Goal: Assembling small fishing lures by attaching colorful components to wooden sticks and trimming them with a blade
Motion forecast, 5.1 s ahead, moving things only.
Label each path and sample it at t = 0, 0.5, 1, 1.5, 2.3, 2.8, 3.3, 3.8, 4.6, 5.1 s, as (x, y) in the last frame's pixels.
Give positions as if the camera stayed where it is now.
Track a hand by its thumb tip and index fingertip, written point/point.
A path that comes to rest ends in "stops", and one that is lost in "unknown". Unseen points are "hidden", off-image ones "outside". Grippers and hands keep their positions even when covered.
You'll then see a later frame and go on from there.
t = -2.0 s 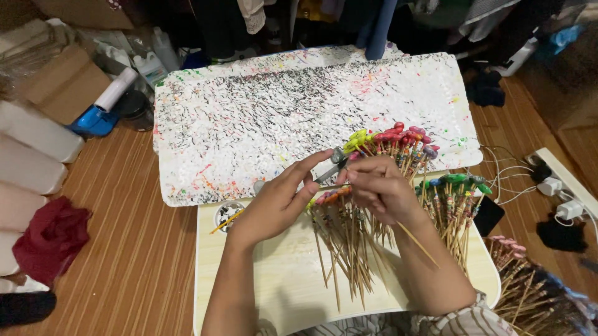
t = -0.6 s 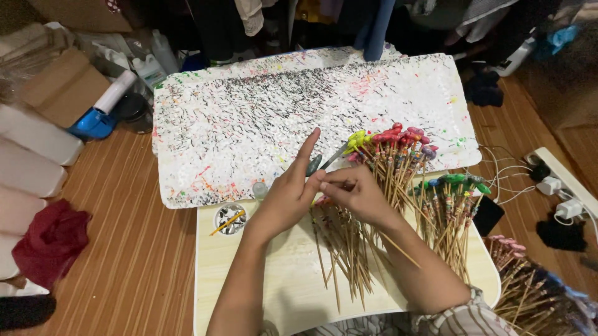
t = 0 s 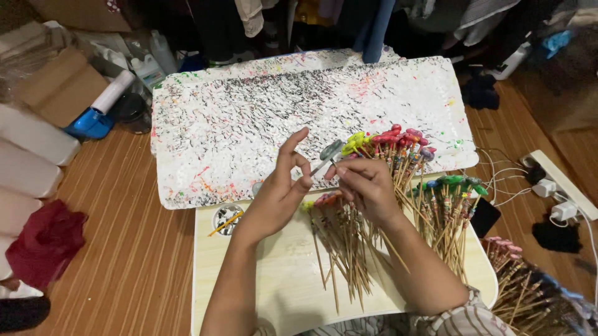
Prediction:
red-handled utility knife: (315, 171) (315, 173) (316, 176) (315, 175) (316, 175) (296, 188) (293, 184) (297, 184) (317, 188) (310, 157)
dark gray-green lure on a wooden stick: (331, 150) (328, 146) (329, 143) (327, 147) (330, 148) (319, 151) (305, 147) (302, 146) (323, 127) (347, 112)
left hand: (310, 173)/(304, 133) (324, 169)/(320, 157) (323, 170)/(327, 153) (325, 167)/(324, 157) (330, 164)/(325, 159) (311, 164)/(312, 160) (306, 159)/(306, 158) (300, 159)/(305, 157) (324, 169)/(328, 166) (315, 141)/(308, 135)
right hand: (342, 167)/(330, 171) (340, 167)/(329, 165) (339, 167)/(329, 161) (331, 171)/(321, 169) (331, 170)/(323, 167) (323, 174)/(316, 168) (324, 172)/(328, 178) (321, 172)/(329, 171) (331, 160)/(337, 159) (350, 145)/(355, 146)

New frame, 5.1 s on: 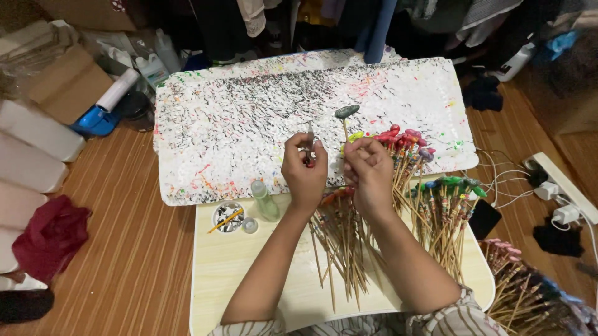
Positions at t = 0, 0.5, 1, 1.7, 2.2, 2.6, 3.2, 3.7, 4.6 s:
red-handled utility knife: (309, 156) (311, 158) (316, 153) (433, 185) (427, 184) (417, 184) (340, 163) (333, 167) (315, 198)
dark gray-green lure on a wooden stick: (347, 112) (352, 106) (373, 110) (475, 165) (464, 173) (471, 174) (465, 173) stops
left hand: (315, 140)/(307, 134) (316, 147)/(310, 144) (335, 147)/(331, 143) (450, 188)/(444, 189) (441, 183)/(437, 186) (430, 183)/(426, 190) (348, 154)/(352, 160) (339, 153)/(348, 159) (315, 186)/(327, 181)
right hand: (349, 144)/(354, 146) (355, 138)/(355, 136) (377, 142)/(374, 140) (469, 201)/(473, 197) (450, 203)/(458, 205) (452, 187)/(460, 187) (372, 154)/(377, 153) (367, 155)/(373, 153) (358, 165)/(347, 168)

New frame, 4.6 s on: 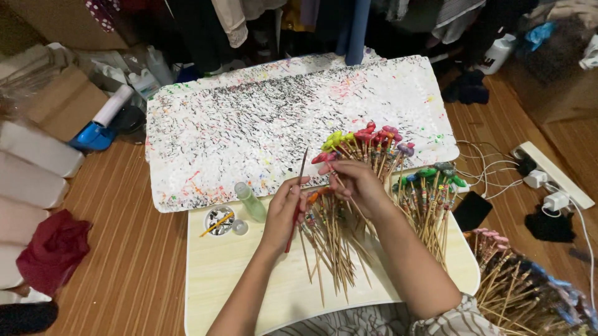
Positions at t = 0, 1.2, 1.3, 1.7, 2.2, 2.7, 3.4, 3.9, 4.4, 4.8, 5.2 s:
red-handled utility knife: (297, 198) (295, 212) (294, 212) (294, 212) (298, 208) (295, 209) (295, 209) (299, 208) (298, 203) (290, 201) (292, 203)
pink-red lure on a wooden stick: (322, 159) (310, 189) (310, 190) (312, 190) (314, 187) (310, 191) (308, 194) (311, 193) (297, 202) (300, 189) (291, 201)
left hand: (296, 187)/(308, 180) (301, 207)/(301, 189) (301, 207)/(302, 188) (302, 210)/(303, 188) (298, 213)/(304, 187) (305, 208)/(303, 187) (304, 209)/(301, 190) (300, 208)/(306, 184) (300, 207)/(295, 193) (294, 199)/(296, 176) (297, 201)/(291, 190)
right hand: (337, 163)/(327, 167) (325, 198)/(314, 197) (326, 199)/(314, 196) (326, 197)/(315, 198) (329, 195)/(319, 194) (322, 199)/(313, 200) (316, 205)/(314, 214) (323, 193)/(319, 205) (307, 211)/(301, 211) (317, 188)/(310, 198) (301, 211)/(297, 212)

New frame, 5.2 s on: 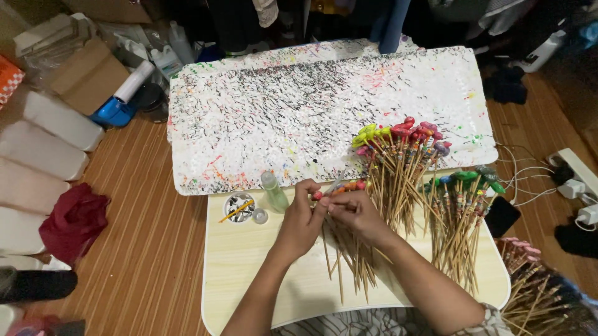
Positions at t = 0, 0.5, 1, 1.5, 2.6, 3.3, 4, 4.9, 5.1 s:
pink-red lure on a wooden stick: (317, 196) (335, 181) (334, 182) (335, 182) (350, 176) (342, 180) (328, 194) (331, 189) (314, 200)
left hand: (326, 199)/(319, 186) (324, 200)/(332, 176) (325, 199)/(333, 174) (326, 201)/(330, 174) (328, 208)/(332, 177) (325, 205)/(332, 181) (326, 207)/(321, 193) (326, 206)/(330, 184) (322, 205)/(316, 196)
right hand: (327, 207)/(323, 208) (350, 188)/(341, 194) (351, 189)/(339, 193) (349, 190)/(341, 194) (366, 181)/(355, 191) (359, 188)/(349, 196) (331, 217)/(329, 205) (343, 199)/(335, 201) (324, 213)/(319, 209)

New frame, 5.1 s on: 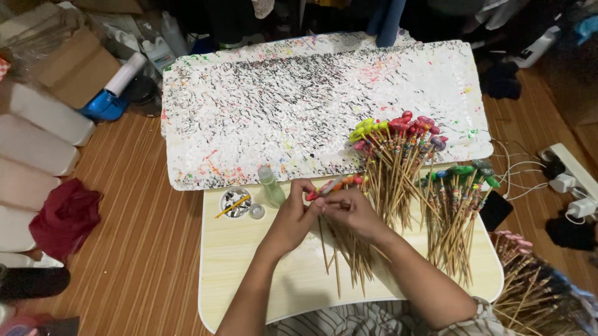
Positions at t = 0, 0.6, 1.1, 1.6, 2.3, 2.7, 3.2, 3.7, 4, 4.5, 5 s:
pink-red lure on a wooden stick: (312, 196) (323, 183) (325, 180) (327, 180) (323, 187) (327, 174) (321, 177) (322, 176) stops
left hand: (321, 201)/(315, 192) (318, 200)/(324, 174) (318, 202)/(323, 171) (318, 200)/(325, 172) (323, 203)/(323, 182) (328, 196)/(309, 186) (322, 201)/(321, 187) (322, 191)/(317, 184) (322, 192)/(316, 184) (324, 192)/(320, 184) (323, 187)/(320, 181)
right hand: (322, 209)/(318, 204) (336, 186)/(334, 196) (340, 183)/(335, 193) (341, 182)/(334, 196) (337, 192)/(339, 203) (343, 189)/(333, 183) (328, 197)/(322, 187) stops

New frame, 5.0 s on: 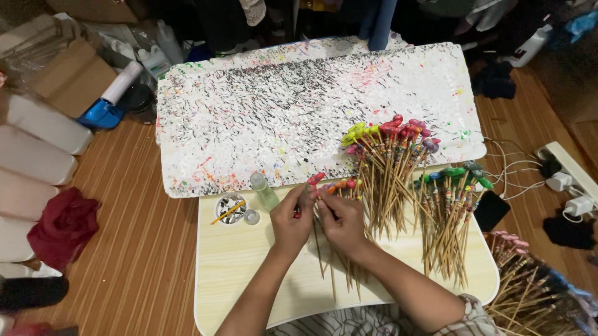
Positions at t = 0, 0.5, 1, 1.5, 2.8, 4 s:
red-handled utility knife: (300, 206) (299, 205) (293, 210) (312, 198) (310, 203) (302, 208)
pink-red lure on a wooden stick: (316, 178) (316, 178) (315, 178) (326, 174) (313, 191) (314, 180)
right hand: (320, 203)/(317, 193) (317, 203)/(316, 192) (322, 202)/(319, 192) (341, 191)/(331, 187) (326, 214)/(317, 206) (323, 201)/(314, 194)

